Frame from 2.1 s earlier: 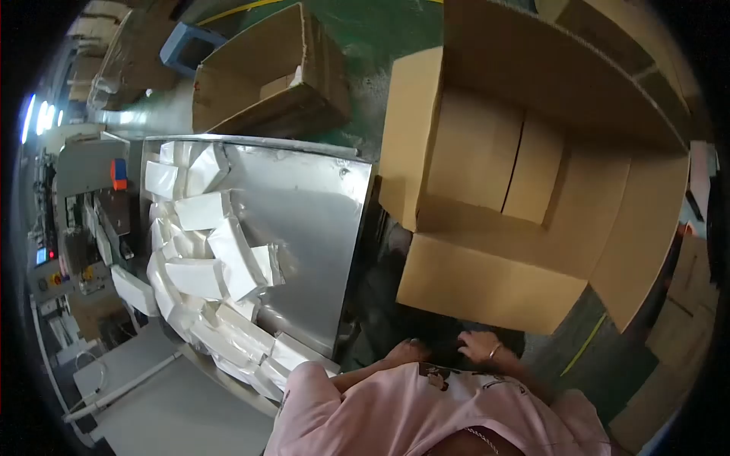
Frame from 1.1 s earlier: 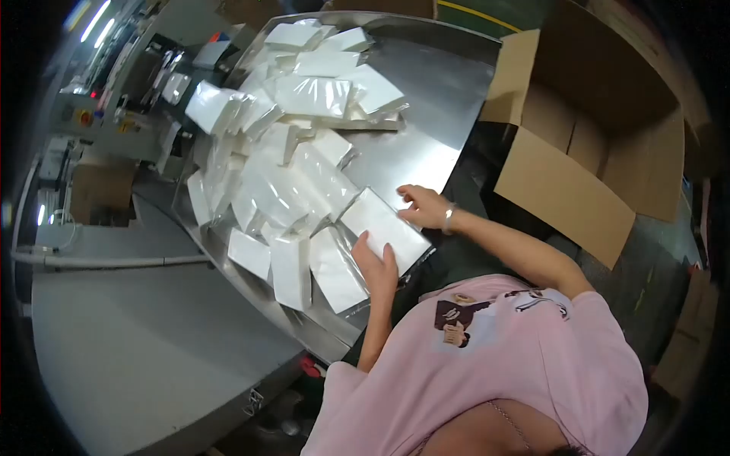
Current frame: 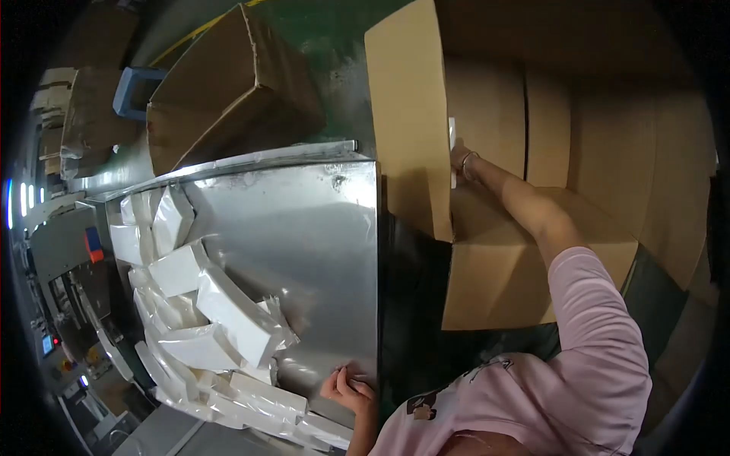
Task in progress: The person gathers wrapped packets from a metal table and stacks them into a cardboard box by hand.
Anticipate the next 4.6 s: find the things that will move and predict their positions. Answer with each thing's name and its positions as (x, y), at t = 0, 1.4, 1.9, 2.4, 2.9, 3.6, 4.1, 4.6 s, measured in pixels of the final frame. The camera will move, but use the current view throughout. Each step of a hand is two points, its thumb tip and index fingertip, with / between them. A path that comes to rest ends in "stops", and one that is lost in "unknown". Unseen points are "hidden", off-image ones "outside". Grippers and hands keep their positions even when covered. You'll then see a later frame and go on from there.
stack of white wrapped packets: hidden (184, 366) (236, 337) (281, 378) (312, 426) (340, 447) (516, 411) (556, 136)
stack of white wrapped packets: hidden (250, 387) (258, 383) (287, 379) (286, 391) (327, 388) (390, 351) (498, 129)
left hand: (352, 380)/(339, 369) (250, 413)/(244, 408) (255, 409)/(248, 396) (274, 410)/(274, 392) (285, 423)/(287, 400) (356, 419)/(344, 414) (415, 423)/(351, 381) (512, 138)/(460, 101)
right hand: (436, 161)/(454, 144) (188, 336)/(188, 316) (236, 330)/(229, 287) (282, 361)/(283, 337) (317, 418)/(291, 376) (384, 434)/(328, 418) (507, 401)/(549, 306) (555, 138)/(582, 106)

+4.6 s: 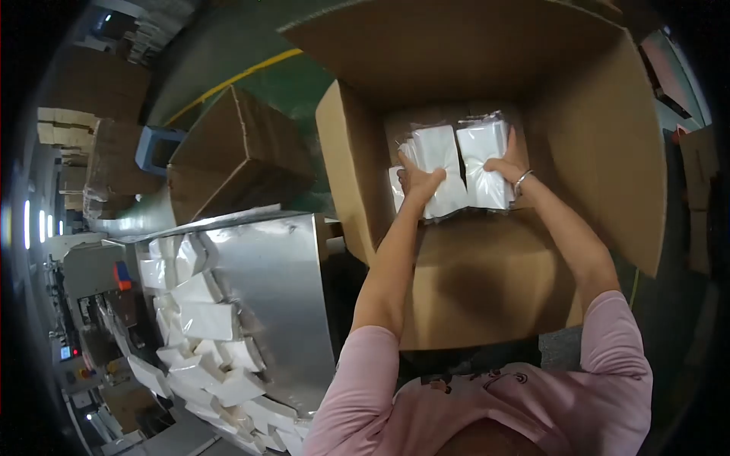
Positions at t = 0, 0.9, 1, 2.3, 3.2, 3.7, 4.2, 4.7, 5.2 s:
stack of white wrapped packets: (485, 162) (455, 184) (455, 199) (456, 187) stops
stack of white wrapped packets: (436, 169) (422, 192) stops
stack of white wrapped packets: hidden hidden hidden (270, 386) (241, 393) (274, 383) (256, 445) (301, 445) (687, 188)
stack of white wrapped packets: hidden hidden hidden (253, 428) (273, 412) (272, 396) (268, 419) (263, 419) (509, 175)
left hand: (441, 174)/(395, 153) (435, 237)/(427, 204) (372, 319)/(354, 288) (252, 433)/(247, 423) (269, 418)/(271, 405) (269, 404)/(255, 382) (311, 430)/(292, 416) (301, 438)/(282, 419) (520, 184)/(466, 133)
right hand: (486, 164)/(514, 124) (468, 176)/(476, 156) (466, 162)/(467, 153) (268, 386)/(263, 356) (234, 394)/(243, 379) (264, 374)/(270, 348) (307, 450)/(249, 420) (327, 452)/(284, 413) (634, 175)/(700, 161)

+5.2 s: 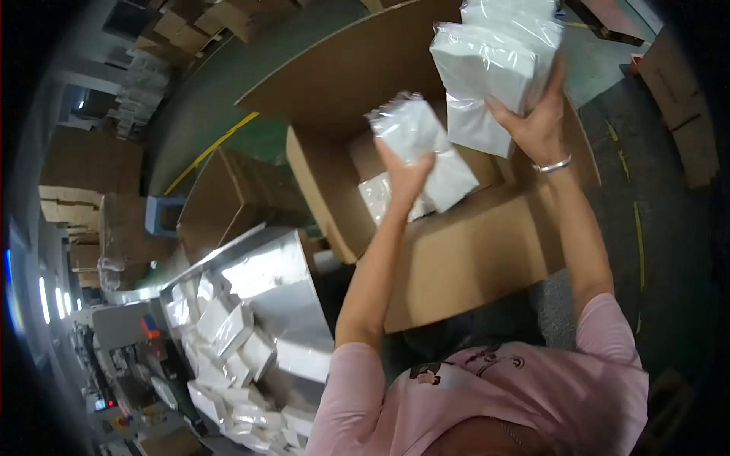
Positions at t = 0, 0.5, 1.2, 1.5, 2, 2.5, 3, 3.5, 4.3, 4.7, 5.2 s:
stack of white wrapped packets: (497, 68) (443, 92) (471, 157) (469, 157) (472, 163) stops
stack of white wrapped packets: (422, 150) (452, 165) (435, 175) (435, 174) (441, 179) stops
stack of white wrapped packets: hidden hidden hidden hidden hidden (300, 378) (233, 368) (234, 348) (294, 378) (303, 429) (309, 424)
stack of white wrapped packets: hidden hidden hidden hidden hidden (305, 431) (312, 440) (272, 417) (312, 436) outside (327, 426)
left hand: (433, 154)/(383, 132) (467, 162)/(430, 152) (458, 173)/(428, 148) (457, 175)/(431, 147) (408, 195)/(392, 172) (325, 448)/(318, 445) (315, 445)/(312, 436) (268, 420)/(267, 420) (311, 443)/(312, 433) outside (318, 436)/(316, 427)
right hand: (492, 97)/(557, 42) (456, 120)/(460, 75) (471, 170)/(478, 131) (471, 162)/(474, 132) (446, 136)/(446, 127) (313, 364)/(288, 336) (238, 352)/(240, 337) (233, 342)/(236, 327) (297, 367)/(301, 358) (305, 422)/(302, 409) (305, 420)/(299, 398)

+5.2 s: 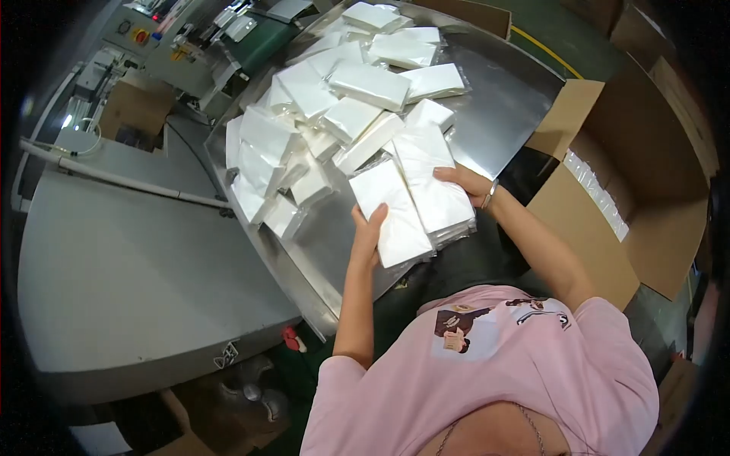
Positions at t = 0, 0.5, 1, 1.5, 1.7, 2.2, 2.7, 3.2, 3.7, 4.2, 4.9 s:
stack of white wrapped packets: (435, 182) (434, 176) (544, 144) (638, 182) (608, 174) (596, 170) (602, 151) (604, 160) stops
stack of white wrapped packets: (391, 213) (368, 207) (493, 126) (631, 129) (599, 130) (584, 138) (590, 141) stops
stack of white wrapped packets: hidden hidden hidden hidden hidden hidden (460, 110) (422, 126) (466, 161) (393, 85) (485, 86)
stack of white wrapped packets: hidden hidden hidden hidden hidden hidden hidden (370, 128) (374, 126) (375, 121) (397, 121)
left hand: (386, 208)/(370, 203) (392, 249)/(384, 226) (507, 165)/(500, 149) (630, 148)/(628, 108) (603, 144)/(595, 112) (595, 148)/(582, 124) (595, 152)/(593, 134) (368, 154)/(365, 132) (360, 153)/(361, 141) (365, 140)/(369, 134) (374, 150)/(379, 145)
right hand: (434, 176)/(423, 162) (457, 215)/(464, 129) (569, 168)/(601, 116) (649, 170)/(660, 194) (613, 163)/(636, 179) (593, 152)/(615, 157) (598, 146)/(599, 144) (419, 135)/(408, 127) (473, 166)/(466, 155) (395, 90)/(395, 85) (490, 90)/(475, 93)

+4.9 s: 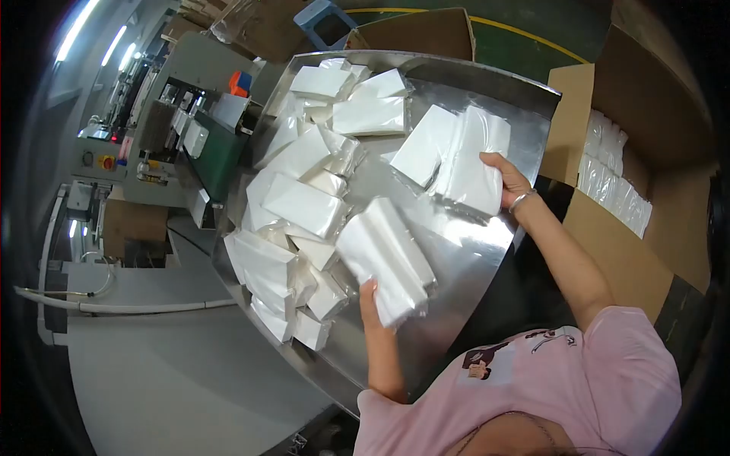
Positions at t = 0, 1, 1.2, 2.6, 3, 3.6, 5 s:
stack of white wrapped packets: (476, 160) (442, 183) (455, 185) (660, 175) (650, 175) (643, 171) (643, 171)
stack of white wrapped packets: (386, 260) (401, 225) (396, 222) (637, 156) (625, 158) stops
left hand: (373, 279)/(377, 257) (400, 223)/(379, 205) (414, 241)/(375, 217) (646, 169)/(635, 137) (639, 167)/(632, 141) (632, 182)/(630, 167) (291, 254)/(270, 249)
right hand: (481, 154)/(464, 156) (443, 193)/(435, 135) (466, 216)/(462, 130) (651, 172)/(672, 172) (642, 169)/(660, 163) (647, 168)/(646, 157) (333, 244)/(315, 213)

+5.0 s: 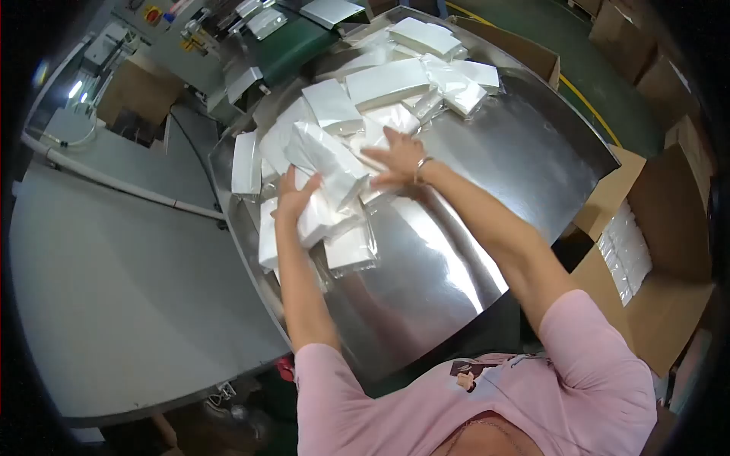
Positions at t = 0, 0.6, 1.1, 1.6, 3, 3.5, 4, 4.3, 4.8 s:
stack of white wrapped packets: hidden (492, 205) (536, 223) (545, 227) (482, 129) (567, 168) (501, 170) (512, 229) (530, 248)
stack of white wrapped packets: (319, 205) (419, 242) (426, 235) (467, 223) (511, 227) (464, 240) (440, 262) (452, 258) (472, 259)
left hand: (319, 178)/(291, 164) (422, 218)/(387, 190) (416, 246)/(398, 241) (466, 216)/(441, 214) (513, 219)/(493, 198) (466, 235)/(467, 223) (438, 253)/(425, 241) (447, 250)/(411, 240) (474, 260)/(463, 235)
right hand: (378, 185)/(373, 146) (510, 239)/(509, 219) (538, 228)/(550, 203) (549, 223)/(555, 214) (493, 134)/(490, 119) (573, 180)/(561, 165) (507, 178)/(506, 152) (521, 243)/(524, 210) (535, 265)/(544, 211)

